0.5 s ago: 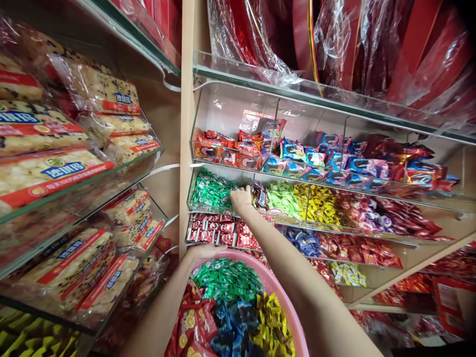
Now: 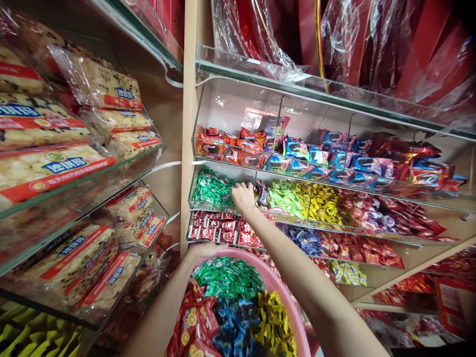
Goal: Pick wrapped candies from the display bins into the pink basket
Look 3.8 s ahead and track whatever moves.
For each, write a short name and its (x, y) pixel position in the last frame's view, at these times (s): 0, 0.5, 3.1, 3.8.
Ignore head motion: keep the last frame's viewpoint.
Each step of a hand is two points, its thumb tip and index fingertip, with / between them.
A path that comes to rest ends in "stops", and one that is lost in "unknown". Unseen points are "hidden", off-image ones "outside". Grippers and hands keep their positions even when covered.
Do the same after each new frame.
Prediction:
right hand: (235, 192)/(232, 194) (237, 251)/(232, 248) (230, 254)/(224, 252) (228, 216)/(223, 214)

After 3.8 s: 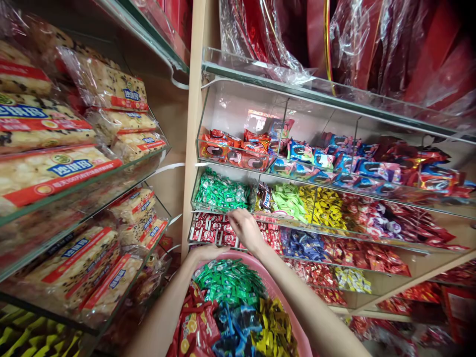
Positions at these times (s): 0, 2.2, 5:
right hand: (231, 219)/(226, 217) (223, 259)/(216, 260) (252, 244)/(244, 240)

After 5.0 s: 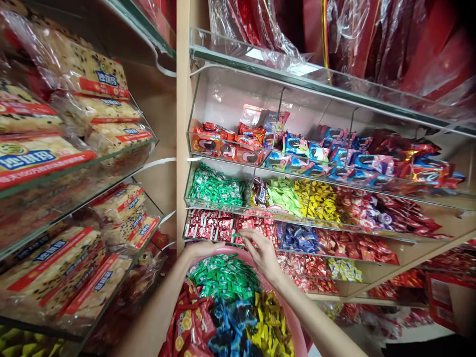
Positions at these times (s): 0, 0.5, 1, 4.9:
right hand: (247, 240)/(238, 237) (256, 258)/(251, 258) (261, 262)/(255, 260) (230, 196)/(230, 193)

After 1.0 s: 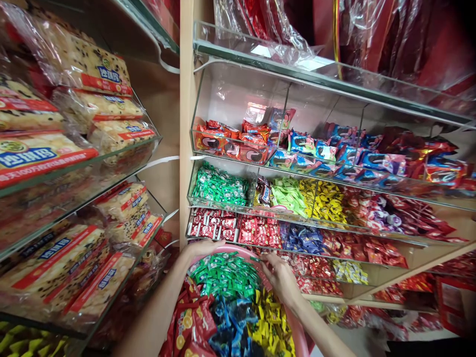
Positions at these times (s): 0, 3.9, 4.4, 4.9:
right hand: (264, 262)/(258, 260) (233, 195)/(233, 192) (239, 190)/(234, 189) (229, 237)/(220, 235)

